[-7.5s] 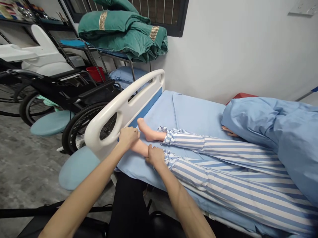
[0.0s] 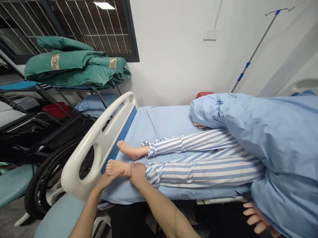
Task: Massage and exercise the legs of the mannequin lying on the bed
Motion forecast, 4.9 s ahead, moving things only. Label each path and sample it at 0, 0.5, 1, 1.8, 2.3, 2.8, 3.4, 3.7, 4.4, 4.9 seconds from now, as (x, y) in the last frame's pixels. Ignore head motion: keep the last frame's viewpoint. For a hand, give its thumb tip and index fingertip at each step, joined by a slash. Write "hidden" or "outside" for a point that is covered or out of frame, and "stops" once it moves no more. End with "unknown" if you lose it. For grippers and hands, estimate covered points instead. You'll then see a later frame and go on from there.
right hand: (130, 178)/(132, 167) (131, 172)/(135, 162) (163, 155)/(163, 154) (163, 157)/(163, 156) (161, 158)/(164, 162) (153, 136)/(154, 142) (155, 138)/(156, 143) (156, 136)/(157, 143) (157, 129)/(159, 136) (164, 131)/(164, 138)

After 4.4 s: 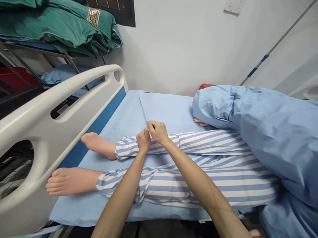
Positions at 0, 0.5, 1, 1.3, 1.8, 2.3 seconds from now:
left hand: (147, 129)/(148, 137) (152, 125)/(153, 133) (159, 128)/(159, 135) (163, 124)/(162, 132) (169, 126)/(169, 134) (176, 121)/(177, 130)
right hand: (148, 124)/(150, 133) (157, 127)/(157, 136) (161, 125)/(164, 132) (167, 126)/(168, 134) (173, 121)/(175, 131) (180, 122)/(178, 131)

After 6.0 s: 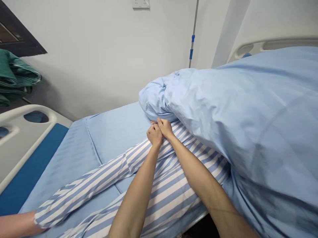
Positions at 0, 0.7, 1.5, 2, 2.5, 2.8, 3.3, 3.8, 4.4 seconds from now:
left hand: (156, 123)/(161, 127) (142, 129)/(142, 135) (58, 193)/(63, 200) (61, 191)/(72, 190) (36, 190)/(51, 192) (63, 186)/(70, 189) (66, 184)/(64, 195) (67, 178)/(74, 185) (85, 164)/(89, 173)
right hand: (158, 118)/(154, 124) (167, 115)/(167, 123) (167, 121)/(170, 124) (42, 175)/(58, 182) (49, 188)/(58, 197) (59, 178)/(65, 187) (69, 176)/(78, 184) (72, 176)/(78, 182) (89, 161)/(93, 171)

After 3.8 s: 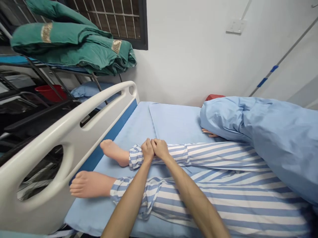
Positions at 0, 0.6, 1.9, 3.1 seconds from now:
left hand: (148, 139)/(151, 147) (163, 136)/(163, 144) (178, 140)/(178, 139) (190, 137)/(193, 142)
right hand: (152, 140)/(152, 146) (167, 135)/(166, 144) (177, 137)/(178, 139) (195, 135)/(197, 142)

